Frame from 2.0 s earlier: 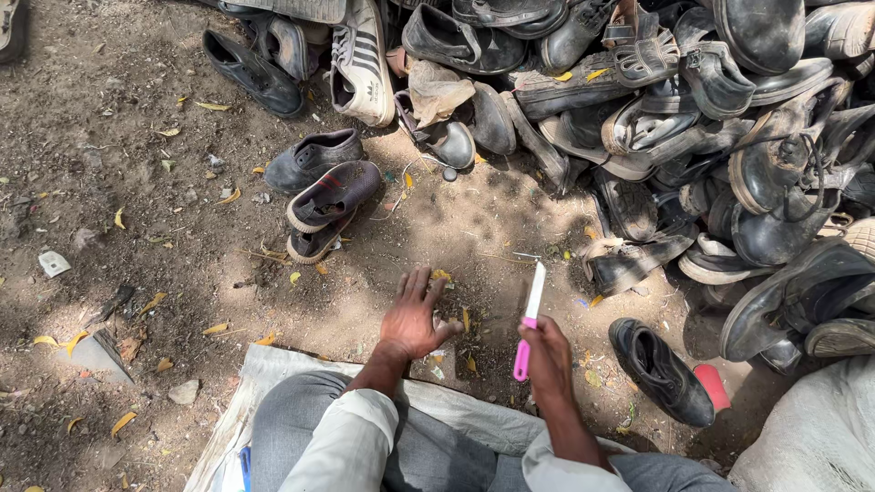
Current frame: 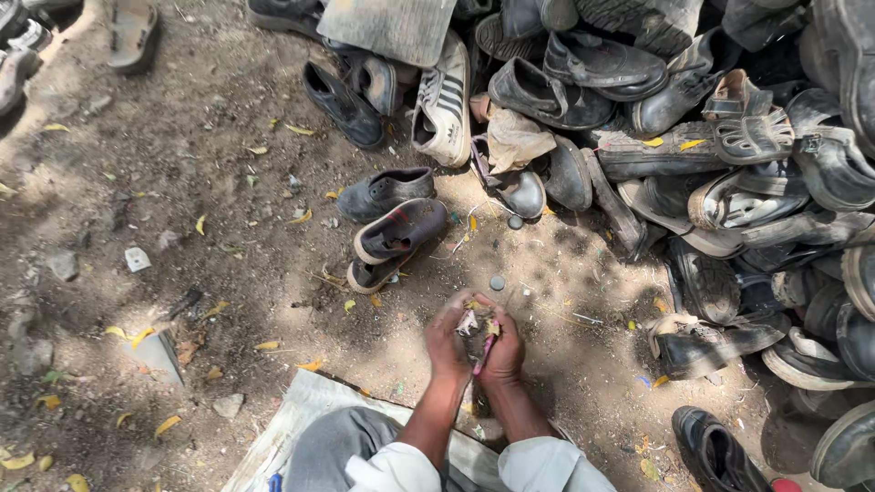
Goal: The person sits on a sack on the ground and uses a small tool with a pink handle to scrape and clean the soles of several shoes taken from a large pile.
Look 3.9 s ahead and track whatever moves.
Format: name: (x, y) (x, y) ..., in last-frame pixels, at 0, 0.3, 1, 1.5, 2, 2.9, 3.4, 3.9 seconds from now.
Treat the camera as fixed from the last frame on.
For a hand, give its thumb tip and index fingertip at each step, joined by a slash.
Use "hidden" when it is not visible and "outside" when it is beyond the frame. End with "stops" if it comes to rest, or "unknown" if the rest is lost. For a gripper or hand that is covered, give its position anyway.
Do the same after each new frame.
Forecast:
pink-handled knife: (485, 353) (67, 419) (485, 291) (365, 311) (535, 378) (653, 416) (583, 397) hidden
handful of dry leaves and scraps: (474, 323) outside hidden hidden hidden hidden hidden hidden
left hand: (454, 307)/(469, 292) (218, 387)/(225, 372) (427, 311)/(414, 299) (436, 330)/(433, 331) (487, 309)/(469, 279) (340, 342)/(354, 336) (458, 323)/(429, 325) (542, 367)/(543, 366)
right hand: (498, 308)/(473, 296) (68, 445)/(53, 444) (495, 296)/(503, 288) (361, 327)/(369, 296) (532, 384)/(536, 360) (628, 412)/(632, 378) (581, 413)/(581, 401) (578, 387)/(576, 356)

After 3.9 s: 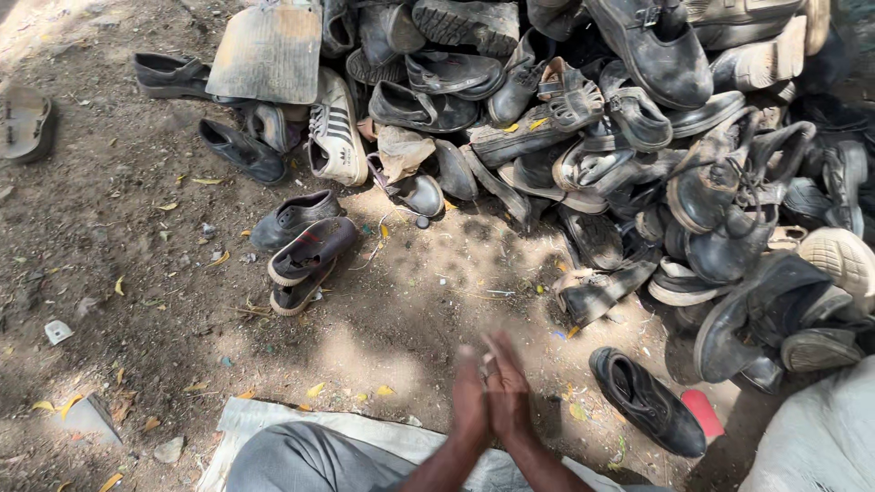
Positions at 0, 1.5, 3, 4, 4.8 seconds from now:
pink-handled knife: hidden (545, 305) (476, 352) (475, 357) (463, 329)
black strap shoe with stitched sole: (604, 292) (466, 324) (470, 321) stops
left hand: (461, 352)/(471, 353) (434, 354)/(439, 317) (463, 349)/(461, 337) (453, 329)/(460, 328) (463, 336)/(460, 333)
right hand: (489, 360)/(485, 334) (549, 323)/(547, 300) (483, 374)/(488, 364) (479, 381)/(483, 375) (467, 349)/(459, 354)

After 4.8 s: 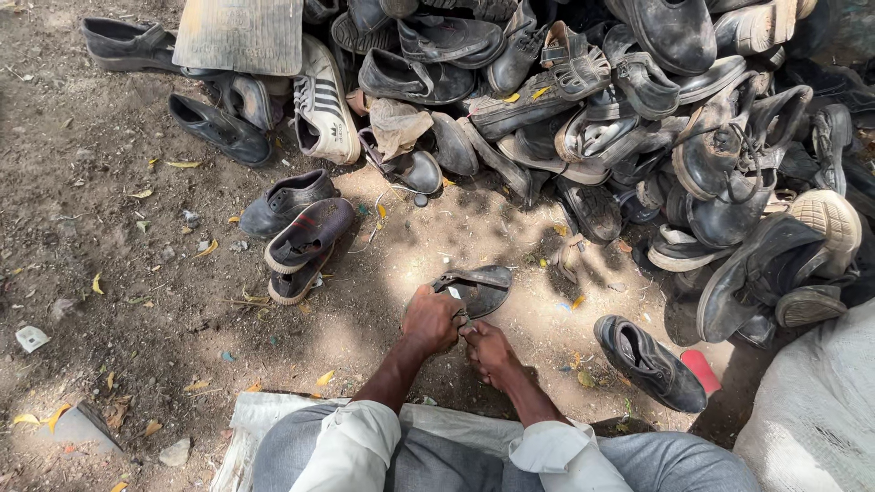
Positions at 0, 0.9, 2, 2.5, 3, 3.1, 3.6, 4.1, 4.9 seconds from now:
pink-handled knife: (461, 309) (448, 350) (444, 312) (448, 343) (444, 302) (443, 303) (456, 346) (441, 361) (461, 310)
black strap shoe with stitched sole: (468, 294) (450, 279) (437, 281) (432, 279) (423, 276) (422, 280) (426, 276) (420, 277) (431, 298)
right hand: (466, 328)/(458, 334) (447, 357)/(441, 360) (457, 333)/(452, 340) (448, 349)/(441, 366) (437, 351)/(438, 356) (438, 349)/(441, 355) (452, 354)/(441, 364) (436, 358)/(429, 364) (461, 319)/(456, 327)

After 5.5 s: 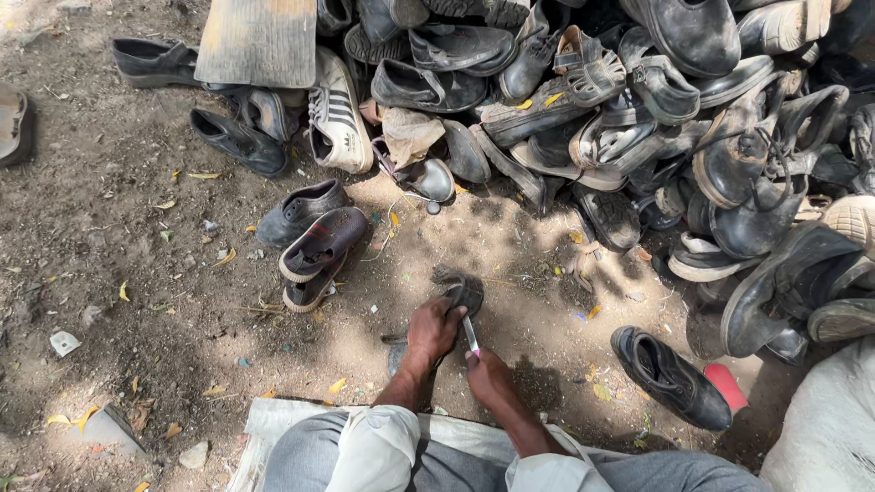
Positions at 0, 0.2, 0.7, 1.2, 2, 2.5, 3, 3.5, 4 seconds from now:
pink-handled knife: (472, 339) (460, 315) (463, 342) (459, 344) (449, 354) (446, 335) (446, 374) (446, 391) (440, 375)
black strap shoe with stitched sole: (451, 306) (448, 305) (448, 306) (447, 307) (444, 311) (437, 304) (437, 293) (423, 298) (423, 290)
left hand: (462, 310)/(454, 314) (461, 312)/(450, 319) (461, 309)/(450, 313) (458, 307)/(449, 312) (447, 366)/(431, 349) (445, 346)/(437, 338) (451, 336)/(441, 331) (446, 329)/(436, 328) (446, 322)/(436, 323)
right hand: (469, 353)/(471, 365) (464, 336)/(466, 342) (462, 352)/(458, 362) (458, 357)/(456, 366) (450, 357)/(456, 368) (454, 343)/(451, 350) (451, 381)/(448, 391) (445, 395)/(444, 404) (439, 390)/(433, 397)

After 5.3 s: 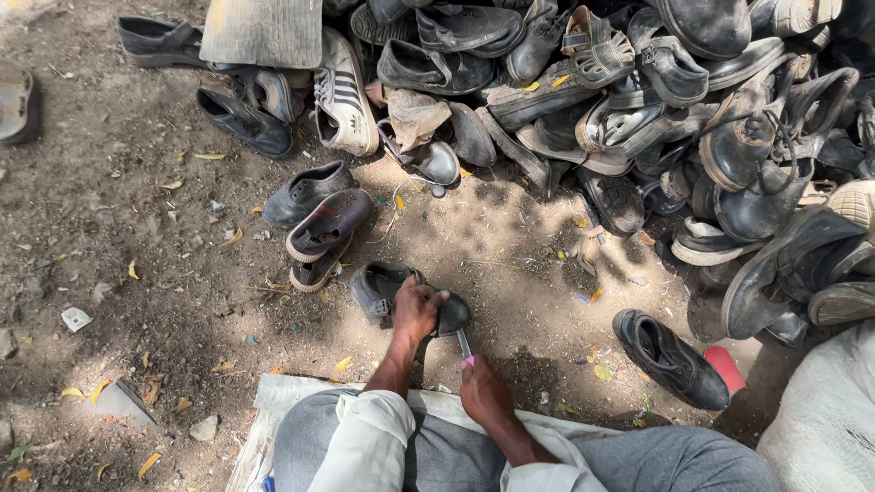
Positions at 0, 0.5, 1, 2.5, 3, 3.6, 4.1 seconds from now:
pink-handled knife: (465, 348) (455, 346) (473, 319) (436, 350) (460, 346) (474, 341) (460, 325)
black strap shoe with stitched sole: (410, 301) (409, 297) (419, 297) (428, 297) (420, 318) (430, 311) (443, 309)
black leather shoe upper with insole: hidden hidden hidden (359, 309) (319, 350) (345, 355) (364, 354)
left hand: (449, 294)/(438, 295) (441, 283)/(435, 292) (436, 285)/(411, 274) (431, 259)/(427, 261) (387, 286)/(378, 274) (424, 312)/(411, 299) (452, 320)/(426, 292)
right hand: (466, 361)/(471, 363) (452, 369)/(457, 367) (476, 330)/(481, 334) (436, 362)/(440, 373) (465, 363)/(462, 350) (480, 358)/(476, 349) (471, 349)/(464, 334)

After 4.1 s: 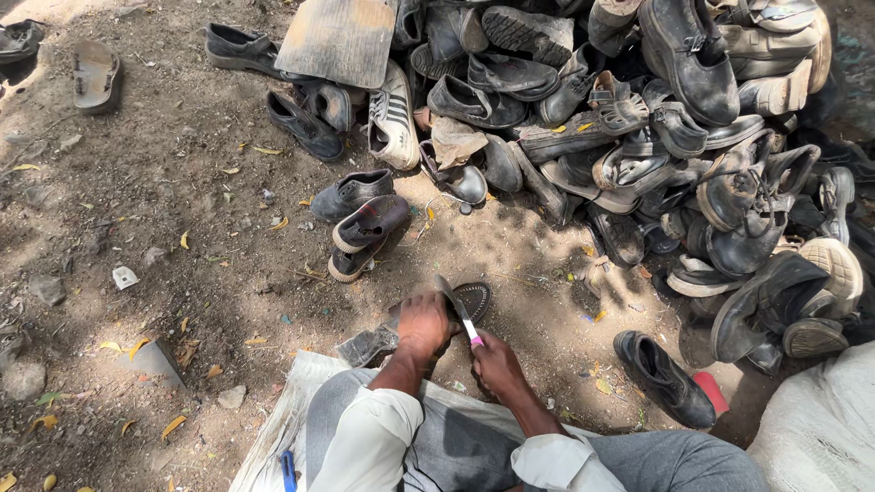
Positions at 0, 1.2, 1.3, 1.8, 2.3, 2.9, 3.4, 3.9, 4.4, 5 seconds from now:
pink-handled knife: (466, 321) (514, 332) (527, 338) (500, 327) (505, 317) (484, 322) (483, 356) (490, 368) (499, 383) (514, 354)
black strap shoe with stitched sole: (451, 306) (437, 316) (437, 316) (437, 316) (434, 302) outside hidden hidden hidden hidden
black leather shoe upper with insole: (373, 342) (344, 234) (293, 219) hidden hidden hidden hidden hidden hidden hidden
dusty grey lace-up shoe: (540, 182) (540, 182) (540, 182) (540, 182) (540, 182) (540, 182) (550, 159) (537, 241) (525, 296) (497, 300)
left hand: (457, 318)/(435, 291) (351, 238)/(349, 244) (311, 231)/(308, 233) (343, 350)/(322, 327) (426, 335)/(417, 294) (284, 158)/(250, 156) (529, 186)/(532, 166) (506, 278)/(499, 264) (499, 324)/(474, 280) (454, 278)/(446, 273)
right hand: (475, 343)/(468, 331) (527, 351)/(522, 328) (537, 354)/(533, 330) (512, 347)/(509, 320) (517, 337)/(515, 319) (502, 342)/(502, 331) (498, 362)/(495, 355) (509, 375)/(505, 374) (529, 381)/(525, 382) (546, 367)/(543, 364)

